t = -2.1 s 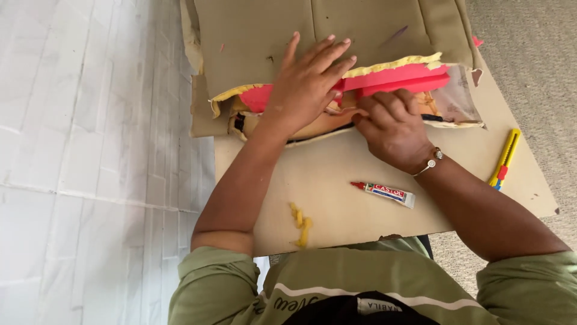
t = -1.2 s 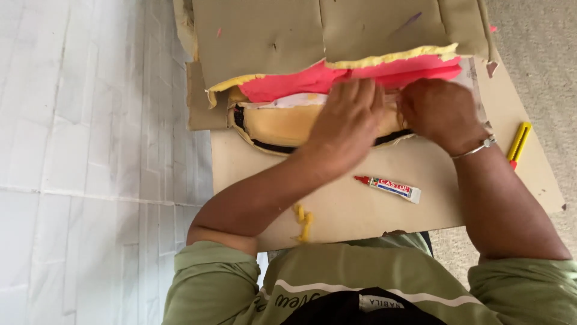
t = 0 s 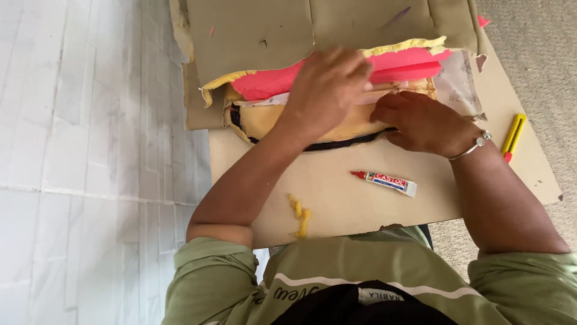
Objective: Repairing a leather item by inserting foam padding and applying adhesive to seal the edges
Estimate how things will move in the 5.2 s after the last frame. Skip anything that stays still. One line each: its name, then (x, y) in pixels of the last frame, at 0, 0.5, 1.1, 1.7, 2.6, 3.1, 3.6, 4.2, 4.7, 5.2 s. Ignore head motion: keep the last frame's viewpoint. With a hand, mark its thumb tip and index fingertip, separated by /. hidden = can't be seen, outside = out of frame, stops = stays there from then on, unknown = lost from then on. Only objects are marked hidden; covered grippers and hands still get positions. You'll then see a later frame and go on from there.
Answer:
beige leather seat cover: (328, 45) (330, 43) (330, 38) (331, 37) (329, 31) (330, 32) (326, 33) (328, 33) (327, 28) (325, 29)
left hand: (363, 76)/(358, 74) (381, 111)/(354, 86) (367, 64)/(353, 70) (363, 71)/(353, 77) (309, 73)/(318, 58) (327, 79)/(321, 79) (328, 64)/(316, 72) (331, 68)/(315, 69) (328, 63)/(314, 65) (302, 74)/(295, 52)
right hand: (389, 136)/(375, 122) (400, 72)/(397, 75) (377, 75)/(389, 60) (408, 62)/(413, 61) (367, 73)/(362, 73) (362, 71)/(364, 71) (395, 63)/(398, 62) (398, 89)/(398, 67) (379, 66)/(392, 57) (347, 73)/(314, 61)

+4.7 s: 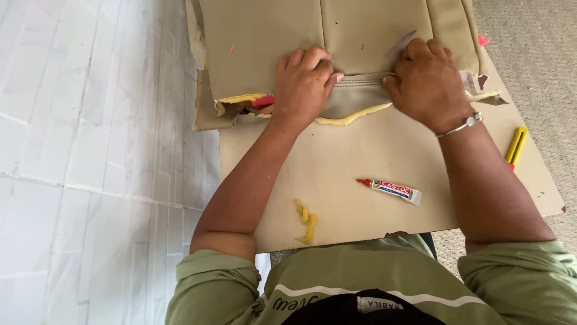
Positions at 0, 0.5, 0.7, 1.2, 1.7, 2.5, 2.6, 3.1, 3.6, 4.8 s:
left hand: (339, 75)/(325, 77) (314, 84)/(309, 64) (295, 90)/(299, 77) (301, 85)/(311, 86) (309, 86)/(304, 86) (277, 90)/(276, 99) (277, 89)/(273, 97) (257, 101)/(258, 82) (245, 89)/(256, 85) (333, 97)/(345, 45)
right hand: (387, 79)/(399, 72) (357, 84)/(327, 72) (366, 88)/(325, 75) (338, 86)/(326, 83) (326, 86)/(314, 67) (324, 82)/(313, 68) (324, 80)/(312, 71) (324, 82)/(314, 68) (325, 79)/(314, 69) (362, 73)/(358, 63)

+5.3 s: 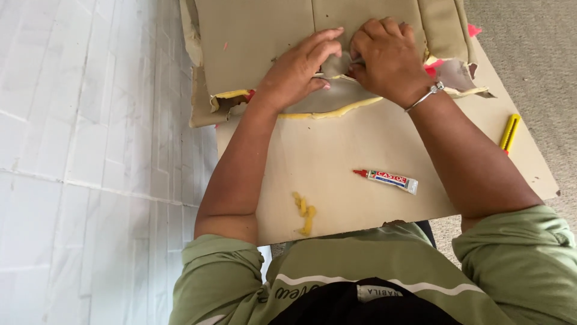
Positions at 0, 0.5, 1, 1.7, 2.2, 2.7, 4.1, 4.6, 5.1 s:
left hand: (322, 87)/(334, 59) (323, 88)/(335, 52) (328, 90)/(332, 54) (328, 81)/(339, 68) (329, 84)/(347, 68) (333, 83)/(345, 70) (373, 75)/(395, 44) (372, 73)/(391, 56) (374, 69)/(394, 54)
right hand: (352, 71)/(358, 56) (338, 69)/(354, 39) (329, 72)/(345, 36) (378, 65)/(380, 60) (395, 96)/(408, 76) (384, 72)/(395, 73) (417, 53)/(416, 55) (405, 82)/(406, 61) (416, 53)/(419, 55)

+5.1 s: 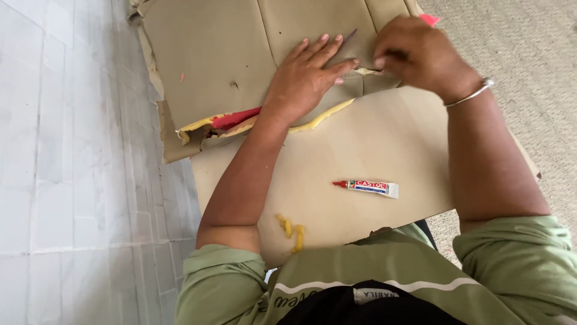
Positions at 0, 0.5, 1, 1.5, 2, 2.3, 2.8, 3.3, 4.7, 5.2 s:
left hand: (338, 79)/(354, 61) (338, 78)/(352, 62) (338, 77)/(340, 41) (336, 83)/(329, 38) (313, 84)/(305, 77) (313, 78)/(309, 68) (310, 99)/(305, 70) (303, 93)/(297, 85) (285, 82)/(287, 82) (297, 97)/(285, 85)
right hand: (374, 59)/(377, 62) (375, 58)/(371, 47) (360, 70)/(360, 55) (348, 69)/(356, 50) (346, 75)/(357, 59) (338, 80)/(364, 51) (331, 77)/(343, 61) (317, 82)/(331, 69) (314, 83)/(330, 66) (314, 83)/(335, 68)

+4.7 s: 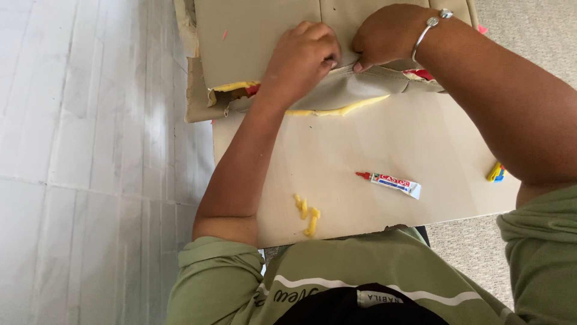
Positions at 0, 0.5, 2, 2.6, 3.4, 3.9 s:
left hand: (331, 63)/(334, 63) (340, 80)/(334, 65) (334, 78)/(327, 67) (332, 76)/(327, 68) (334, 72)/(323, 59) (316, 75)/(329, 53)
right hand: (357, 71)/(375, 57) (358, 70)/(381, 60) (354, 77)/(384, 60) (352, 82)/(392, 66) (348, 70)/(378, 66) (348, 77)/(375, 66)

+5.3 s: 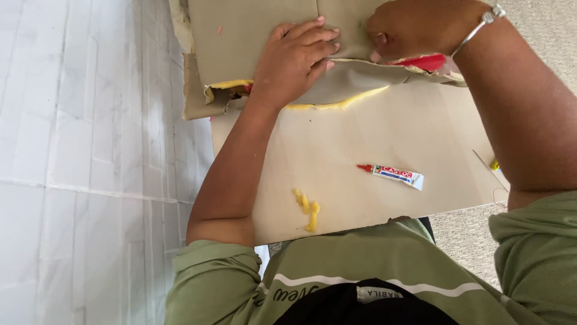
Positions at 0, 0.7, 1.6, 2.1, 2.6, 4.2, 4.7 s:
beige leather seat cover: (334, 32) (332, 36) (328, 32) (322, 39) (328, 39) (331, 34) (331, 31)
needle with brown thread: (491, 173) (491, 173) (491, 173) (491, 173) hidden (419, 103) hidden
right hand: (374, 59)/(395, 51) (393, 74)/(390, 56) unknown

